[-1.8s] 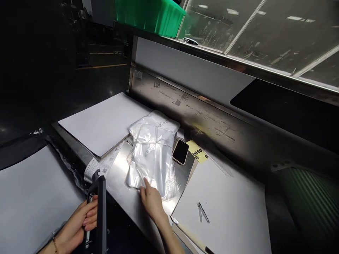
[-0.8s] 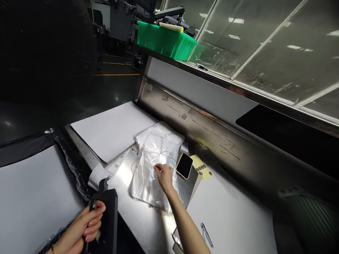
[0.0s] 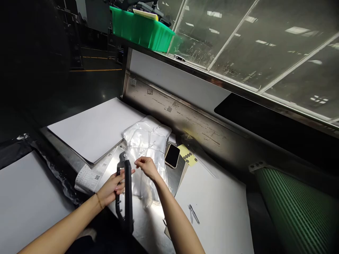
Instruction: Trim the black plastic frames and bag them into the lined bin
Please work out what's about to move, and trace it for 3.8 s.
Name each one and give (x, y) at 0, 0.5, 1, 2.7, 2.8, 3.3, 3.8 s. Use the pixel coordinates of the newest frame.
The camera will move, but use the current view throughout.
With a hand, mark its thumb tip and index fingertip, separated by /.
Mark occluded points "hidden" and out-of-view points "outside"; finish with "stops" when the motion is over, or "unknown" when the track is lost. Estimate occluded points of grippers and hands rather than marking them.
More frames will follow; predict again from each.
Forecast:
black plastic frame: (124, 193) (127, 192) (133, 175) (83, 252) outside outside outside
clear plastic bag: (144, 178) (145, 173) (146, 172) (106, 224) (52, 244) outside hidden
left hand: (128, 173)/(130, 170) (125, 169)/(127, 170) (130, 163)/(134, 164) (61, 247)/(77, 221) outside/(54, 223) outside outside
right hand: (137, 156)/(137, 155) (151, 148)/(150, 147) (147, 167)/(148, 165) (93, 229)/(89, 232) (52, 218)/(55, 231) (17, 246)/(12, 246) unknown

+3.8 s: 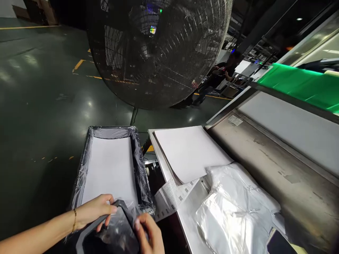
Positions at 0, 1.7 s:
black plastic frame: (109, 233) (116, 195)
left hand: (121, 203)/(116, 206) (101, 179)/(98, 185)

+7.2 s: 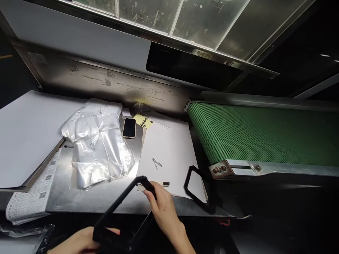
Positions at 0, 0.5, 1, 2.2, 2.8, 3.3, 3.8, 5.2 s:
black plastic frame: (126, 215) (113, 192) (107, 186) (109, 193) (110, 192) (114, 189) (123, 195) (110, 199)
metal nail clipper: (157, 163) (156, 163) (157, 170) (114, 214) (115, 215) (116, 216) (116, 216) hidden
right hand: (147, 189)/(144, 186) (157, 162)/(159, 158) (158, 177)/(160, 165) (132, 220)/(119, 211) unknown

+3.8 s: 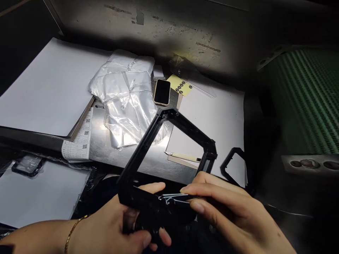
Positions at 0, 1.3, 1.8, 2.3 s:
black plastic frame: (168, 168) (154, 170) (152, 169) (156, 166)
metal nail clipper: (175, 198) hidden hidden (204, 168)
left hand: (154, 235)/(164, 190) (149, 253)/(159, 202) (146, 248)/(158, 200) (156, 242)/(161, 195)

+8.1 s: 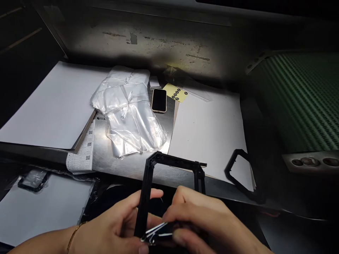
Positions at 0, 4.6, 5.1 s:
black plastic frame: (171, 198) (166, 192) (169, 196)
left hand: (150, 248)/(164, 195) (135, 248)/(159, 202) (142, 251)/(160, 198)

